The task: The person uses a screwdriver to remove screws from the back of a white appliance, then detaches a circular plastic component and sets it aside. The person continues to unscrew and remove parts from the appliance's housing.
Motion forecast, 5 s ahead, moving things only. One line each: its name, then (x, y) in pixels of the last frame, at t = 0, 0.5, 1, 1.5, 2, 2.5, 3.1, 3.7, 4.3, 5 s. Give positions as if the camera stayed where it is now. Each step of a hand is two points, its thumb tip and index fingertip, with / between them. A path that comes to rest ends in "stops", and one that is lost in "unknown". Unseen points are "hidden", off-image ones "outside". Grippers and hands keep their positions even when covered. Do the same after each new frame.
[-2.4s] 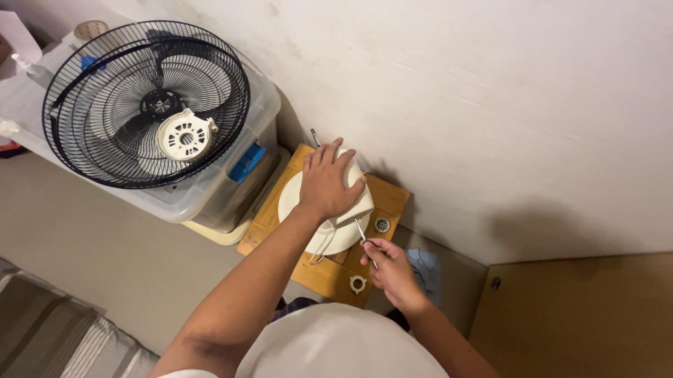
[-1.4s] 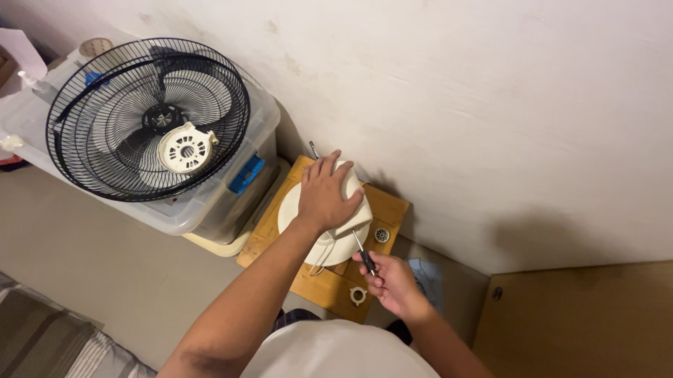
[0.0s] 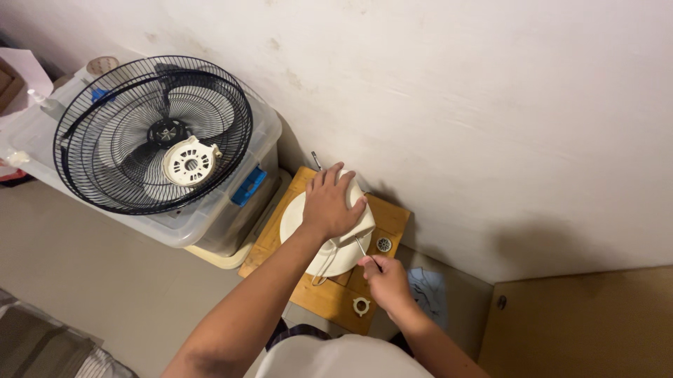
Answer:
left hand: (363, 200)/(351, 172) (363, 201)/(352, 173) (362, 200)/(350, 172) (363, 199)/(351, 171) (363, 200)/(350, 171) (338, 241)/(332, 248) (366, 239)/(376, 243) (365, 239)/(375, 244) (368, 240)/(377, 246) (368, 239)/(378, 251)
right hand: (365, 261)/(357, 264) (363, 252)/(360, 264) (360, 249)/(359, 260) (362, 247)/(356, 259) (359, 247)/(358, 251) (366, 249)/(361, 257) (379, 254)/(377, 258) (383, 268)/(378, 279) (384, 270)/(375, 282) (381, 266)/(372, 277)

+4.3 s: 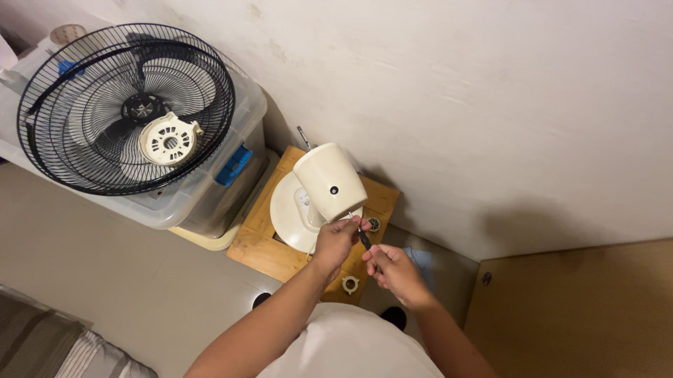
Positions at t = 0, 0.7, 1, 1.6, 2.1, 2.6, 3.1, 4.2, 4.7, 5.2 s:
right hand: (374, 248)/(365, 260) (371, 245)/(362, 256) (371, 245)/(367, 252) (370, 245)/(366, 256) (377, 242)/(368, 256) (373, 241)/(373, 246) (374, 241)/(372, 250) (374, 240)/(374, 239) (377, 238)/(376, 249) (375, 238)/(374, 249)

